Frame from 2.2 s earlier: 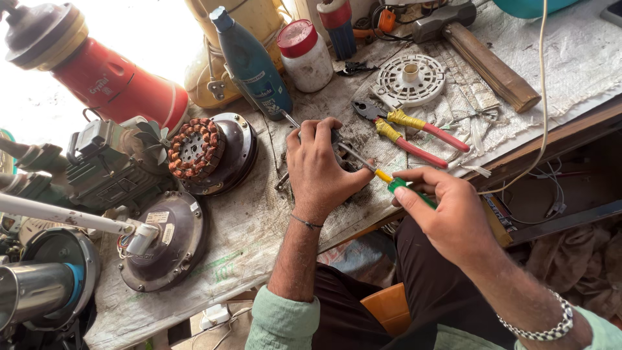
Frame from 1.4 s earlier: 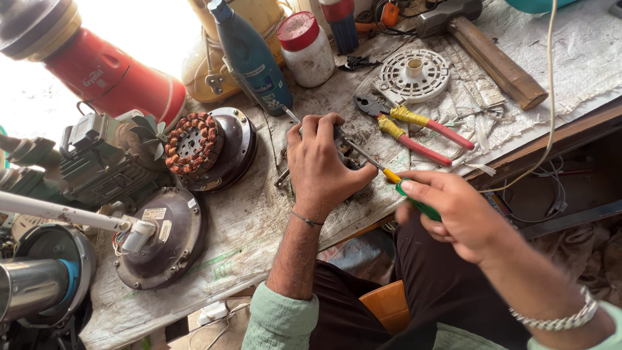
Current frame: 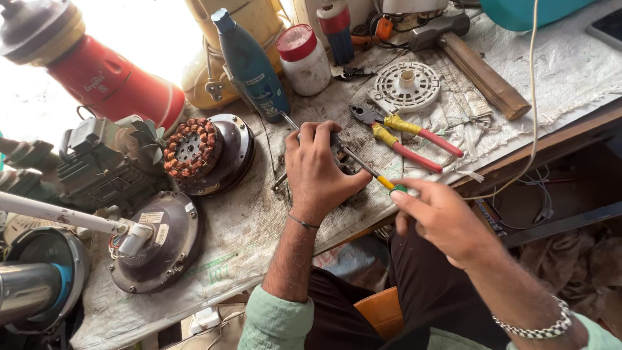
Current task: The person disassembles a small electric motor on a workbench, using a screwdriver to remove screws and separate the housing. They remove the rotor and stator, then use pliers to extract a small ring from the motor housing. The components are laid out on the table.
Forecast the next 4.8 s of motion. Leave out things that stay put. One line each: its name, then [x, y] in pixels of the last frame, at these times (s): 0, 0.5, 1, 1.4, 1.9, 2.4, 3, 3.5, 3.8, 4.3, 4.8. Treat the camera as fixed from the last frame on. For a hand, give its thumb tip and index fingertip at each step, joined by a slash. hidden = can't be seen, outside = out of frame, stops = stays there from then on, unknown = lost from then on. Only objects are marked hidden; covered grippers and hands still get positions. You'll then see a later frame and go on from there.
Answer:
right hand: [387, 195]/[380, 179] [400, 195]/[408, 183] [387, 197]/[394, 176] [397, 200]/[402, 184] [401, 196]/[403, 168] [391, 196]/[407, 177] [397, 195]/[396, 180] [388, 203]/[399, 181] [394, 206]/[399, 186] [393, 205]/[397, 181] [397, 208]/[393, 184]

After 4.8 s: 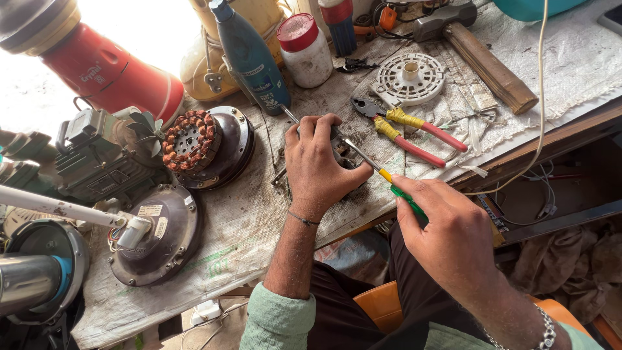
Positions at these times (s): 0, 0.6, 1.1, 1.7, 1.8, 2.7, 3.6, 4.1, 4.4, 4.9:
green and yellow screwdriver: [389, 178] [390, 177] [391, 177] [397, 169] stops
left hand: [365, 164]/[336, 123] [363, 166]/[336, 123] [364, 164]/[336, 122] [368, 175]/[344, 118] [371, 173]/[345, 111] [368, 163]/[344, 116] stops
right hand: [399, 203]/[395, 178] [399, 193]/[402, 171] [399, 191]/[403, 170] [404, 182]/[410, 162] [405, 179]/[409, 160] [397, 183]/[410, 178] [403, 187]/[416, 173] [405, 183]/[408, 162] [402, 183]/[402, 160] [399, 189]/[412, 178]

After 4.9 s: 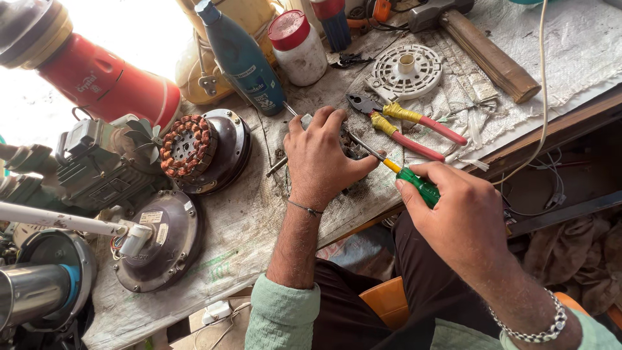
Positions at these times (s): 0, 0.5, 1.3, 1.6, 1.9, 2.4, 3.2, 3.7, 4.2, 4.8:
right hand: [400, 185]/[413, 173] [394, 180]/[405, 171] [393, 184]/[397, 157] [403, 178]/[407, 162] [394, 181]/[400, 157] [401, 176]/[407, 149] [402, 181]/[409, 171] [403, 186]/[410, 159] [394, 184]/[408, 169] [394, 182]/[400, 158]

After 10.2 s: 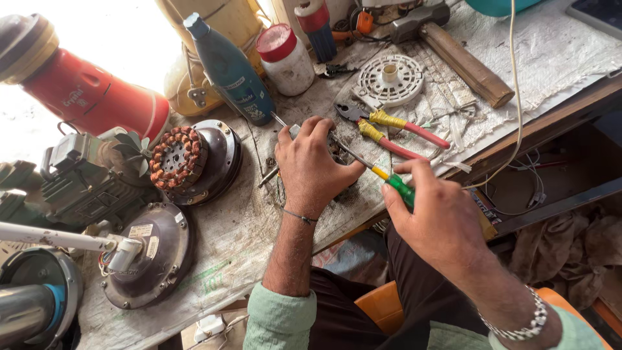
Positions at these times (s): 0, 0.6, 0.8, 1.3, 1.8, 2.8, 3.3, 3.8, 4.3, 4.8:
right hand: [391, 197]/[403, 183] [391, 184]/[394, 165] [393, 186]/[406, 178] [392, 191]/[391, 174] [383, 189]/[390, 175] [391, 192]/[377, 167] [384, 185]/[382, 170] [404, 185]/[403, 172] [387, 190]/[387, 165] [393, 185]/[395, 176]

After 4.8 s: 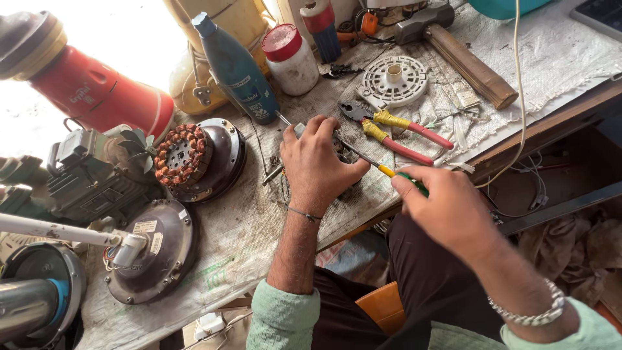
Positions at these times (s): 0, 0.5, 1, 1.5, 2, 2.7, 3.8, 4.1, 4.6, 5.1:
green and yellow screwdriver: [387, 171] [387, 170] [386, 173] [385, 173] [387, 171] [428, 140] stops
left hand: [360, 161]/[334, 124] [362, 162]/[333, 122] [361, 161]/[332, 123] [361, 162]/[333, 123] [362, 162]/[332, 123] [371, 170]/[330, 114] [373, 179]/[315, 107] stops
right hand: [396, 185]/[398, 176] [392, 185]/[399, 168] [390, 189]/[399, 172] [392, 189]/[400, 177] [392, 187]/[393, 175] [347, 136]/[351, 135] [342, 151]/[349, 153] [339, 146]/[340, 150] [342, 146]/[344, 152] [343, 147]/[344, 154]

